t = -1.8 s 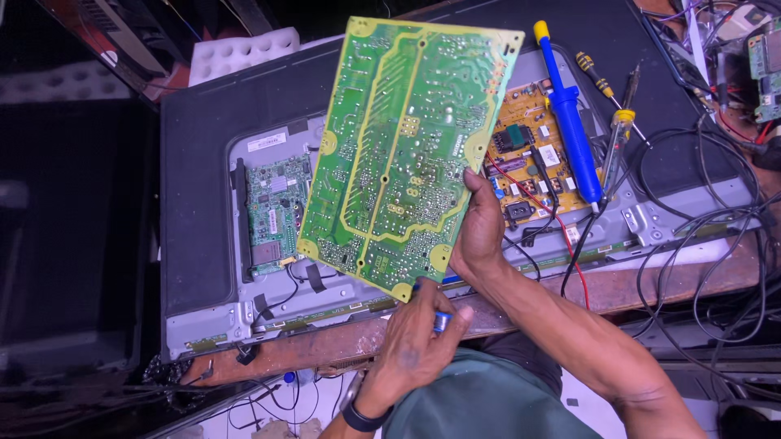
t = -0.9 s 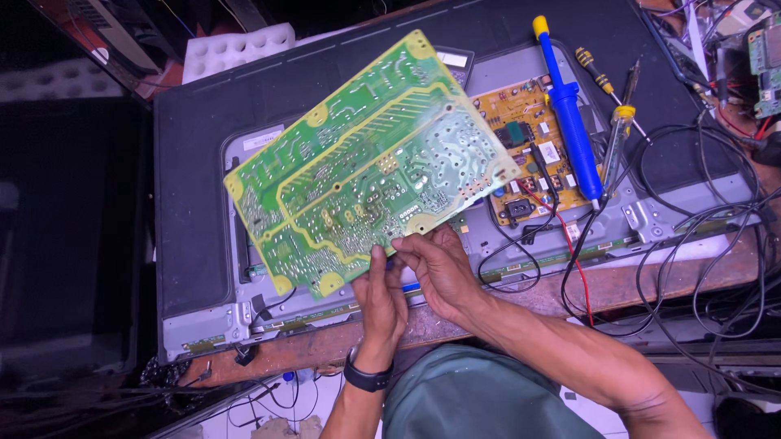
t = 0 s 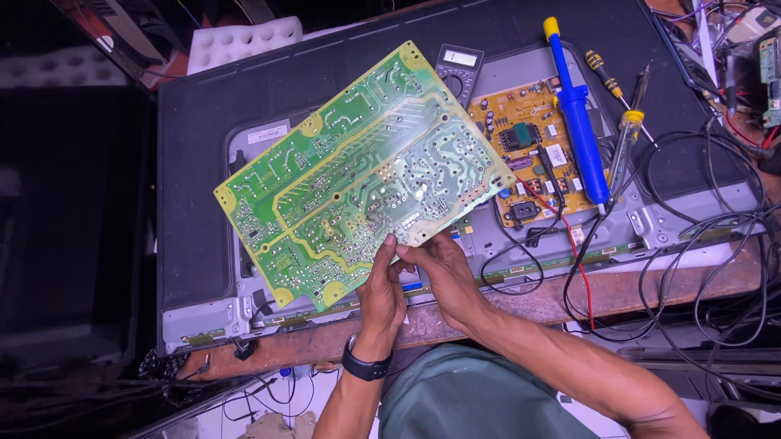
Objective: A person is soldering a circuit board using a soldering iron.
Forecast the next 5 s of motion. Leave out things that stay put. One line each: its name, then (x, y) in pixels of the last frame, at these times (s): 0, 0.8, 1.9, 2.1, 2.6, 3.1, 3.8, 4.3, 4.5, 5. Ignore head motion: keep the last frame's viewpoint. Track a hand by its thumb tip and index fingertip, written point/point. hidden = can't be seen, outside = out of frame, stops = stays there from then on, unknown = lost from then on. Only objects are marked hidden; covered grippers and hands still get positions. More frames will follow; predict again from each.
large green circuit board: (364, 179) (373, 184) (373, 191) (375, 191) (370, 189) (373, 189) (376, 190) (378, 187) (377, 188) (367, 186)
soldering iron with clear handle and yellow collar: (630, 132) (630, 132) (630, 132) (630, 132) (630, 132) (630, 132) (639, 128) (571, 160) (542, 185) (555, 204)
right hand: (396, 250)/(402, 234) (405, 264)/(395, 250) (420, 229)/(407, 229) (416, 226)/(414, 229) (506, 177)/(494, 172) (618, 150)/(641, 136) (633, 144)/(645, 127) (552, 206)/(566, 165) (512, 201)/(525, 172) (555, 200)/(545, 192)

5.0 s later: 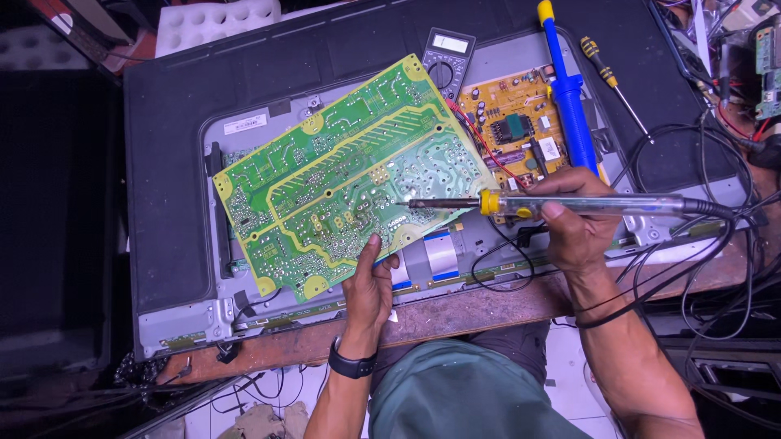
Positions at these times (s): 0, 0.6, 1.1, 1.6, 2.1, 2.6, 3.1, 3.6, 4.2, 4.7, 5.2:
large green circuit board: (354, 180) (350, 180) (350, 180) (351, 181) (356, 182) (350, 184) (349, 184) (351, 184) (373, 187) stops
soldering iron with clear handle and yellow collar: (552, 205) (550, 201) (547, 202) (546, 203) (537, 209) (532, 235) (535, 253) (534, 252) (470, 198) (501, 208) (560, 234)
right hand: (552, 201)/(541, 191) (548, 198)/(538, 191) (545, 198)/(535, 191) (543, 198)/(533, 192) (532, 206)/(523, 200) (519, 233)/(510, 221) (515, 255)/(511, 238) (512, 255)/(508, 240) (458, 206)/(451, 179) (491, 203)/(480, 184) (562, 232)/(546, 224)

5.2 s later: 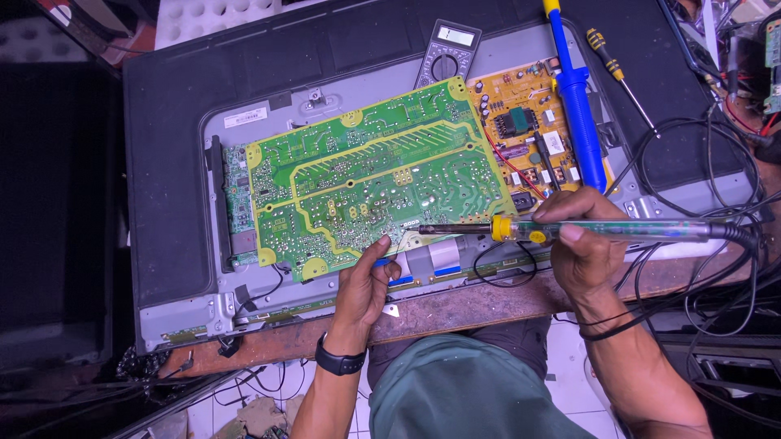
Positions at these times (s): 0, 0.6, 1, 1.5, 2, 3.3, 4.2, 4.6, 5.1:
soldering iron with clear handle and yellow collar: (565, 229) (562, 226) (563, 225) (554, 220) (553, 224) (565, 230) (523, 195) (552, 233) (535, 249)
small blue solder wire spool: (381, 262) (381, 261) (381, 262) (381, 263) (381, 263) (382, 262) (382, 298) (360, 244) (372, 249)
left hand: (385, 245)/(390, 248) (386, 245)/(386, 248) (386, 244)/(386, 249) (386, 245)/(387, 249) (386, 245)/(387, 250) (386, 243)/(389, 249) (406, 304)/(408, 284) (387, 233)/(387, 219) (392, 235)/(397, 227)
right hand: (567, 227)/(550, 219) (562, 226)/(547, 218) (564, 223)/(548, 216) (556, 210)/(541, 203) (548, 223)/(537, 212) (557, 232)/(547, 215) (523, 197)/(512, 179) (541, 222)/(530, 216) (519, 237)/(513, 235)

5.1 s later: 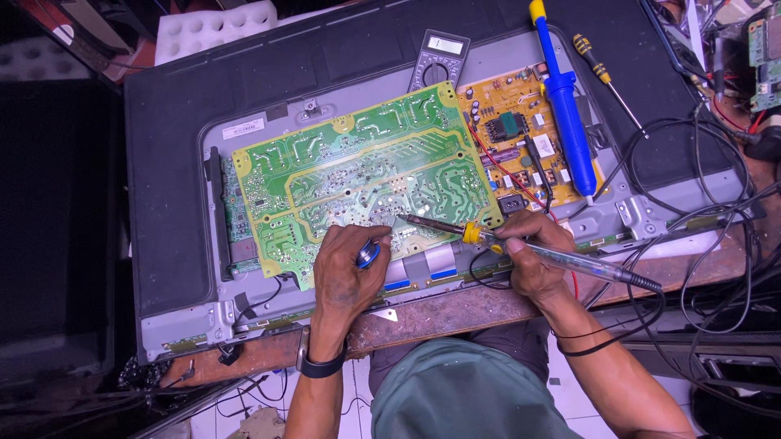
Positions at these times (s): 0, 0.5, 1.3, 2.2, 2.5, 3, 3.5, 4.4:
soldering iron with clear handle and yellow collar: (527, 250) (525, 249) (516, 269) (510, 280) stops
small blue solder wire spool: (367, 254) (371, 253) (370, 250) (374, 244) (366, 242) (367, 244) (375, 246) (380, 243)
right hand: (511, 239)/(506, 237) (510, 239)/(505, 238) (494, 272)/(487, 264) (493, 279)/(480, 276) (497, 280)/(482, 276) (495, 279)/(481, 276) (502, 279)/(489, 274) (499, 281)/(487, 273)

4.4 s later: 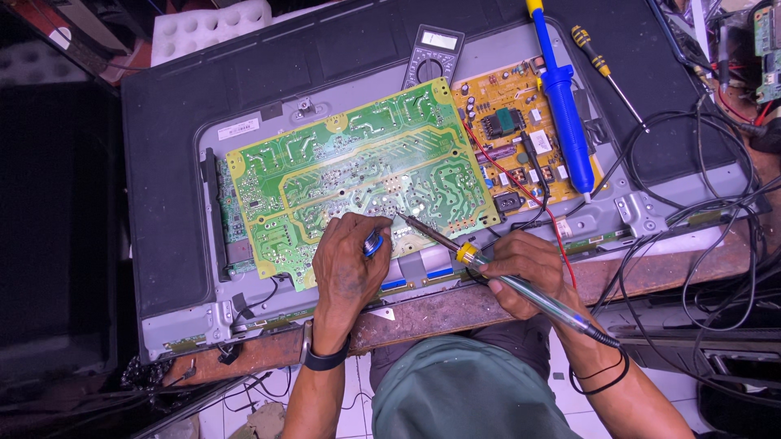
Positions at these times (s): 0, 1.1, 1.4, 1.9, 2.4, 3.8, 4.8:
soldering iron with clear handle and yellow collar: (508, 278) (536, 276) (538, 284) (534, 284) (530, 287) (532, 295) (526, 302)
small blue solder wire spool: (372, 244) (374, 252) (379, 257) (385, 254) (388, 253) (388, 249) (382, 253)
left hand: (383, 230)/(388, 225) (389, 243)/(390, 233) (394, 245)/(391, 240) (401, 246)/(395, 244) (402, 244)/(397, 243) (401, 243)/(397, 240) (396, 246)/(395, 237)
right hand: (492, 281)/(481, 273) (517, 280)/(506, 268) (517, 286)/(506, 276) (515, 285)/(505, 276) (511, 291)/(502, 283) (516, 298)/(504, 290) (509, 303)/(496, 297)

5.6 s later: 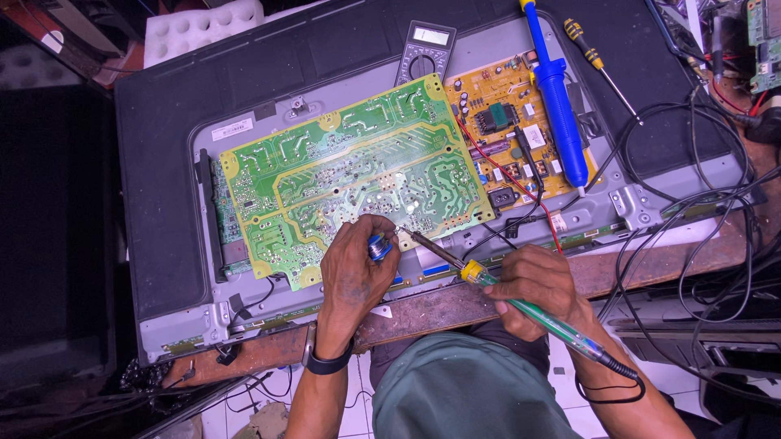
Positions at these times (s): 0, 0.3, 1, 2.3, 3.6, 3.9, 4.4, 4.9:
left hand: (393, 240)/(390, 231) (390, 240)/(388, 230) (386, 243)/(386, 231) (393, 239)/(392, 227) (389, 242)/(389, 226) (390, 242)/(389, 225) (382, 240)/(375, 208) (387, 243)/(365, 191)

